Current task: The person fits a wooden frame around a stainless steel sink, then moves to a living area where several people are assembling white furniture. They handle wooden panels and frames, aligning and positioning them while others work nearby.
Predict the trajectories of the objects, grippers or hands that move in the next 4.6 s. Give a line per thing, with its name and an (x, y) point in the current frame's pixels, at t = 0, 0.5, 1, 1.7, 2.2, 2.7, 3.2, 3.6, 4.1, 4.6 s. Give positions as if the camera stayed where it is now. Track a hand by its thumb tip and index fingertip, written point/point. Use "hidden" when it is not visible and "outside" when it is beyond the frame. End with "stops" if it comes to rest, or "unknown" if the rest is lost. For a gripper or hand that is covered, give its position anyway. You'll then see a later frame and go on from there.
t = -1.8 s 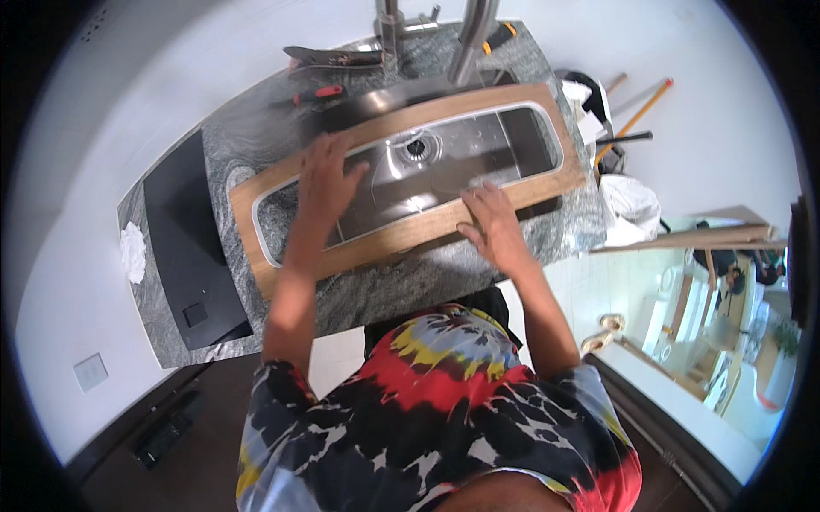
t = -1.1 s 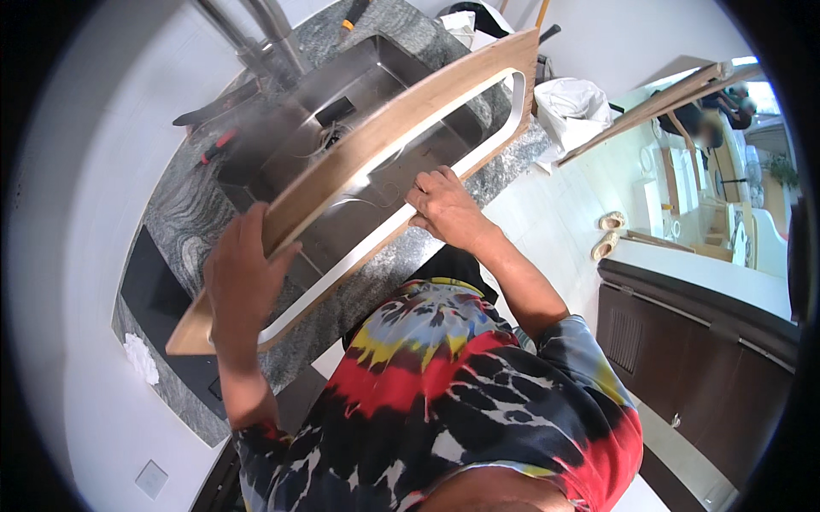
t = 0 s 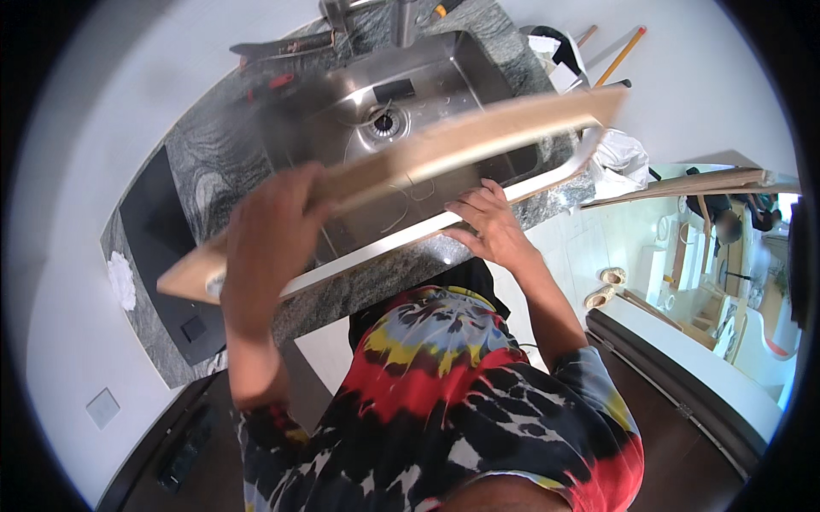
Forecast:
wooden frame with white inner edging: (400, 195) (390, 144) (391, 141) (391, 141) (391, 141) (391, 141) (391, 141) (391, 141) (391, 141) (414, 130)
yellow and black utility knife: (446, 8) (446, 8) (446, 8) outside (539, 197) (523, 182) (500, 57) (500, 64) (570, 118) (557, 147)
left hand: (332, 207)/(323, 176) (326, 124)/(309, 101) (421, 216)/(401, 183) (421, 221)/(400, 194) (429, 206)/(408, 179) (416, 201)/(398, 175) (431, 76)/(431, 59) (410, 81)/(414, 70) (389, 136)/(389, 122) (413, 178)/(415, 165)
right hand: (450, 232)/(452, 209) (515, 196)/(519, 168) unknown

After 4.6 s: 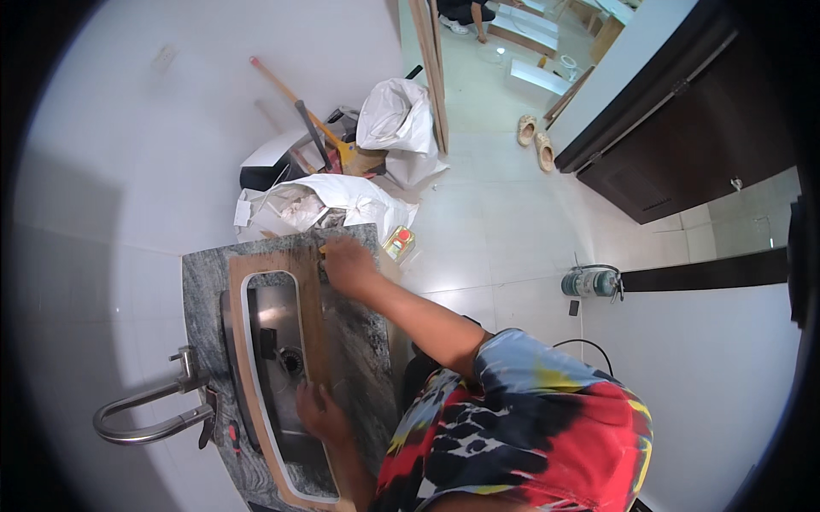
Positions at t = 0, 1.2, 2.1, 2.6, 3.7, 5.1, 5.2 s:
wooden frame with white inner edging: (284, 380) (289, 253) hidden hidden hidden hidden hidden
left hand: (321, 392)/(312, 387) (474, 194)/(466, 192) (485, 73)/(481, 74) (485, 48)/(480, 50) outside outside outside
right hand: (326, 267)/(335, 252) (536, 192)/(537, 195) (528, 70)/(528, 74) (525, 45)/(525, 50) (539, 60)/(538, 65) (517, 52)/(515, 58) (515, 58)/(512, 64)

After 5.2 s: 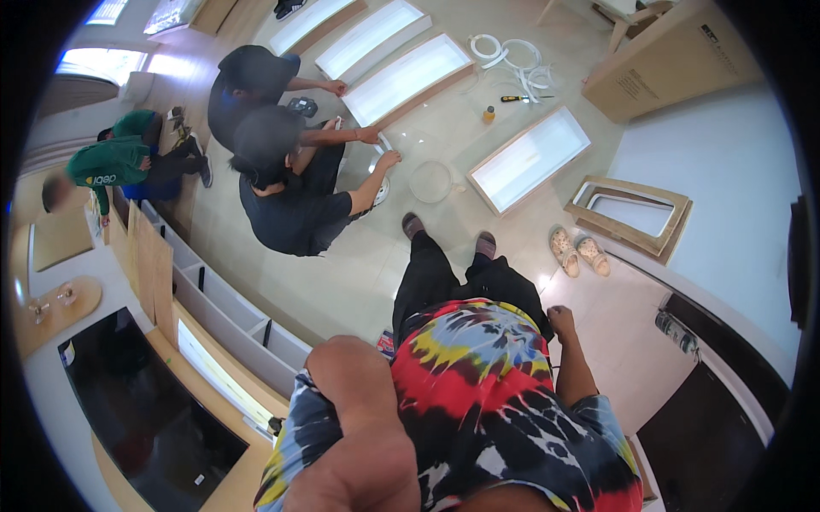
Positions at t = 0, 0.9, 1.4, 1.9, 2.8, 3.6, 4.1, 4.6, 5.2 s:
left hand: outside (286, 217)/(270, 217) (296, 203)/(311, 210) (386, 271)/(382, 267) (430, 321)/(426, 319) (439, 314)/(435, 312) (438, 304)/(433, 300) (521, 292)/(511, 291) (526, 296)/(520, 292)
right hand: (546, 308)/(545, 310) (571, 315)/(570, 314) (550, 309)/(551, 307) (527, 292)/(529, 292) (573, 274)/(572, 274) (574, 276)/(573, 277) (572, 275)/(571, 275) (546, 264)/(548, 256) (565, 281)/(564, 281)

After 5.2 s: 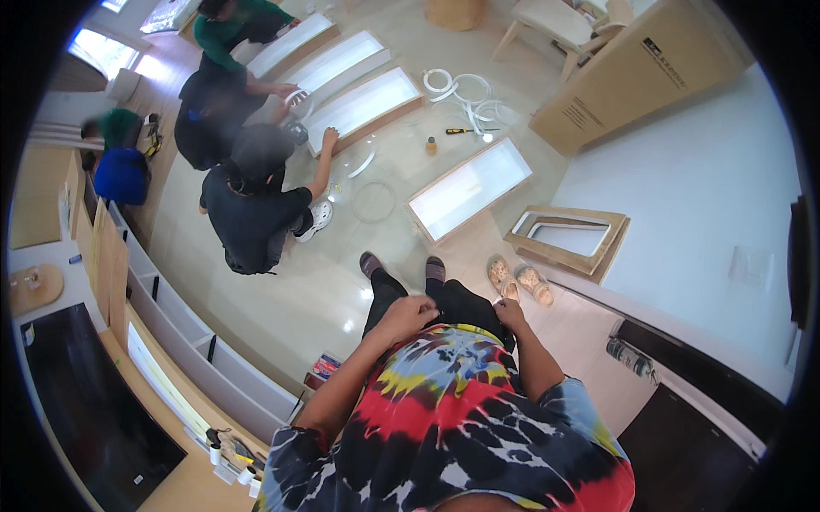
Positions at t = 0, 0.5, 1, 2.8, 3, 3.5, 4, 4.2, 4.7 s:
left hand: (435, 313)/(430, 309) outside outside outside outside (403, 295)/(401, 281) (350, 356)/(350, 355) (357, 335)/(354, 331) (362, 334)/(358, 330)

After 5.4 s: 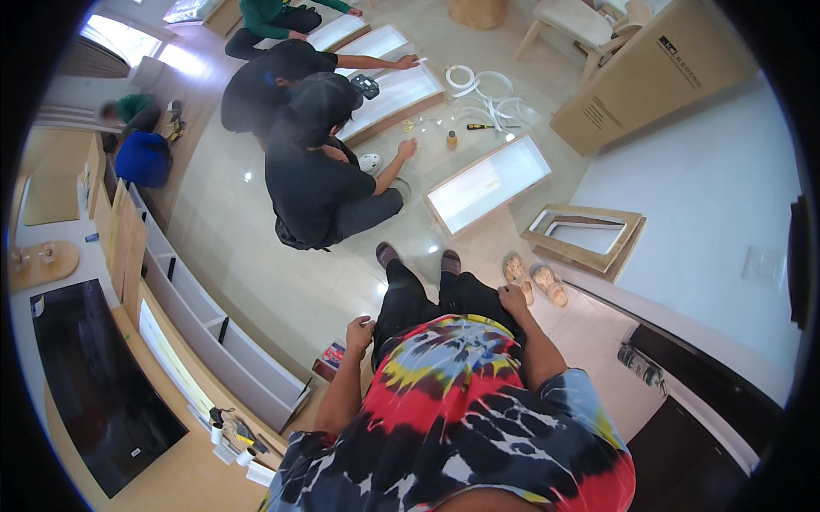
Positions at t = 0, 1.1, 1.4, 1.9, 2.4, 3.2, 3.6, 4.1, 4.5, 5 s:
left hand: (373, 322)/(370, 317) (373, 320)/(369, 316) (373, 319)/(369, 316) (373, 316)/(369, 312) (373, 314)/(370, 311) (422, 262)/(423, 263) (386, 507)/(470, 496) (368, 180)/(369, 162) (358, 200)/(353, 187) (313, 224)/(313, 208)
right hand: (498, 287)/(501, 291) (498, 287)/(501, 290) (497, 287)/(500, 290) (497, 285)/(499, 288) (496, 284)/(499, 287) (493, 279)/(496, 282) (493, 277)/(498, 280) (473, 277)/(478, 281) (400, 292)/(414, 292) (390, 232)/(399, 237)

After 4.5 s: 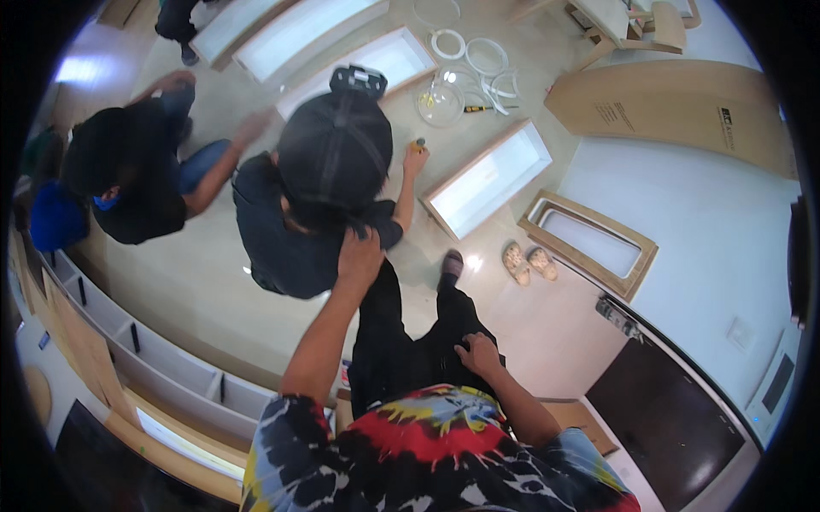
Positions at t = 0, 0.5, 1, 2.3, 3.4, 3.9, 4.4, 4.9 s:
short white edge banding strip: (493, 97) (493, 97) (493, 97) (493, 97) (315, 124) (298, 133) (294, 123) (324, 126)
left hand: (381, 249)/(370, 232) (340, 301)/(330, 277) (298, 288)/(282, 269) (362, 106)/(358, 100) (306, 97)/(305, 95) (284, 106)/(285, 105) (286, 81)/(293, 79) (341, 88)/(345, 94)
right hand: (457, 346)/(466, 339) (440, 292)/(448, 292) (481, 217)/(484, 218) (414, 113)/(411, 109) (324, 128)/(326, 134) (312, 134)/(312, 136) (345, 116)/(342, 116) (450, 70)/(459, 68)

